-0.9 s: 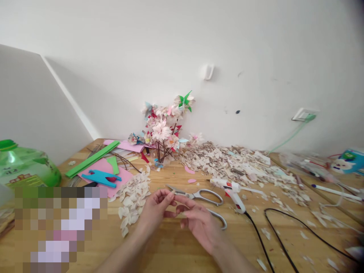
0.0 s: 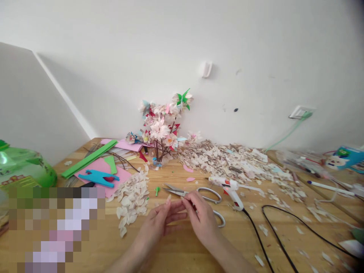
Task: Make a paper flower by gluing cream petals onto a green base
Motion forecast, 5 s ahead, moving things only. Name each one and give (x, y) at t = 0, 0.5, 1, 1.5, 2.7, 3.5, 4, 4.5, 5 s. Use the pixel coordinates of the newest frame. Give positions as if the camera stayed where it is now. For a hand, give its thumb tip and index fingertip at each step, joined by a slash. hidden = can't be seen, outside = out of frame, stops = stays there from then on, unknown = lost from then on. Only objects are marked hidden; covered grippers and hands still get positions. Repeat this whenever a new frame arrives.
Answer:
left hand: (171, 197)/(185, 202) (160, 198)/(180, 202) (158, 197)/(176, 199) (162, 199)/(180, 205) (162, 203)/(174, 203) (155, 197)/(164, 197) (170, 210)/(168, 210) outside (175, 229)/(169, 205)
right hand: (184, 200)/(182, 208) (190, 194)/(189, 201) (183, 205)/(183, 212) (187, 200)/(189, 210) (179, 206)/(182, 211) (182, 201)/(186, 209) (190, 206)/(201, 220) unknown

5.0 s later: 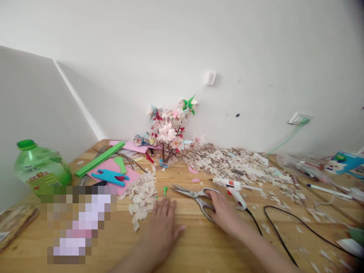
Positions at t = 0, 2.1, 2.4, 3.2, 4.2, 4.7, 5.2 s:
silver scissors: (197, 196) (210, 199) (203, 197) (197, 191) (200, 193) stops
small pile of cream petals: (142, 196) (142, 196) (142, 196) (147, 186) (152, 196) (151, 195) (151, 193)
right hand: (219, 213)/(205, 195) (219, 210)/(223, 205) (212, 207)/(213, 202) (192, 193)/(188, 186) (173, 200)/(161, 183) (178, 203)/(167, 188) (175, 199)/(171, 203)

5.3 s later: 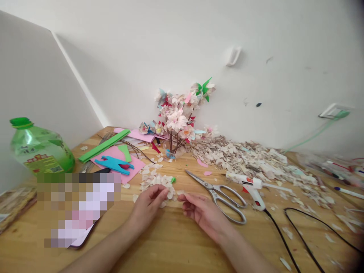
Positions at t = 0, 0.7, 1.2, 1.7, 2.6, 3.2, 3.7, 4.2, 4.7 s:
single cream petal: hidden hidden hidden (163, 195) (175, 204) (173, 208) (170, 208) (161, 196) (161, 190)
left hand: (169, 190)/(170, 196) (173, 200)/(170, 205) (155, 182)/(155, 182) (163, 196)/(156, 214) (172, 206)/(169, 192) (171, 204)/(169, 195) (173, 209)/(168, 196) (165, 196)/(156, 187) (163, 187)/(154, 180)
right hand: (185, 195)/(180, 197) (184, 197)/(177, 199) (188, 191)/(189, 186) (185, 196)/(182, 184) (177, 203)/(178, 194) (179, 211)/(175, 198) (180, 215)/(169, 206) (197, 207)/(189, 202) unknown

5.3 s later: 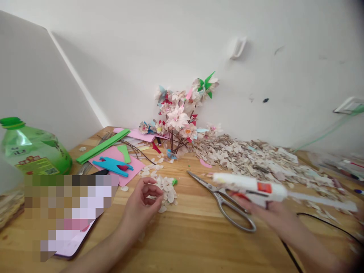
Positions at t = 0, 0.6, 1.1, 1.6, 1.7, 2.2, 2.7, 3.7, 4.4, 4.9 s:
white hot glue gun: (259, 190) (209, 215) (207, 214) (207, 214) (207, 215) (208, 214) (207, 216) (210, 215) (209, 211) (247, 184)
right hand: (237, 198)/(233, 193) (203, 220)/(204, 223) (204, 219)/(206, 224) (204, 218)/(207, 225) (204, 219)/(207, 226) (206, 218)/(209, 225) (208, 217)/(212, 229) (210, 215)/(214, 227) (210, 214)/(211, 220) (238, 191)/(241, 197)

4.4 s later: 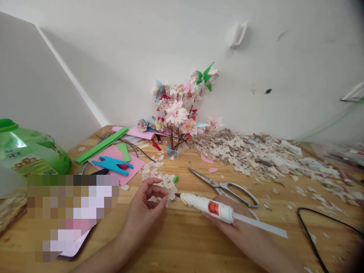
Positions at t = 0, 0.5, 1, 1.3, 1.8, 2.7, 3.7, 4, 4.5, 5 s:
white hot glue gun: (210, 208) (249, 178) (257, 180) (260, 183) stops
small green flower base: (176, 179) (176, 179) (176, 179) (176, 179) (176, 178) (191, 195) (176, 206) (174, 209) stops
single cream petal: (169, 195) (161, 191) (161, 189) (159, 189) (156, 187) (169, 203) (172, 210) (171, 211) hidden hidden
left hand: (167, 195)/(160, 182) (162, 190)/(155, 177) (161, 189)/(153, 176) (159, 188)/(151, 175) (156, 186)/(148, 174) (169, 200)/(162, 188) (175, 207)/(166, 192) (175, 208)/(166, 191) (176, 208)/(166, 191) (175, 208)/(168, 190)
right hand: (212, 210)/(213, 216) (240, 186)/(243, 192) (252, 189)/(260, 188) (241, 206)/(250, 216) (178, 180)/(178, 183) (190, 199)/(200, 187) (187, 208)/(193, 199) (188, 210)/(189, 204) stops

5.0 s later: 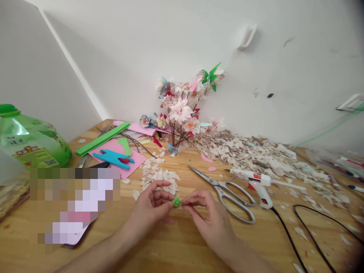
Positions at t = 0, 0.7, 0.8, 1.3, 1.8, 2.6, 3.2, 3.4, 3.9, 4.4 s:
small green flower base: (176, 202) (179, 198) (179, 199) (179, 199) (179, 197) (179, 197) (181, 195) (180, 197) (180, 199) (179, 200)
right hand: (187, 206)/(189, 199) (186, 204)/(194, 195) (186, 204)/(194, 196) (187, 204)/(193, 197) (187, 203)/(193, 197) (187, 202)/(193, 197) (185, 202)/(197, 194) (184, 204)/(196, 195) (184, 204)/(196, 196) (185, 206)/(196, 198)

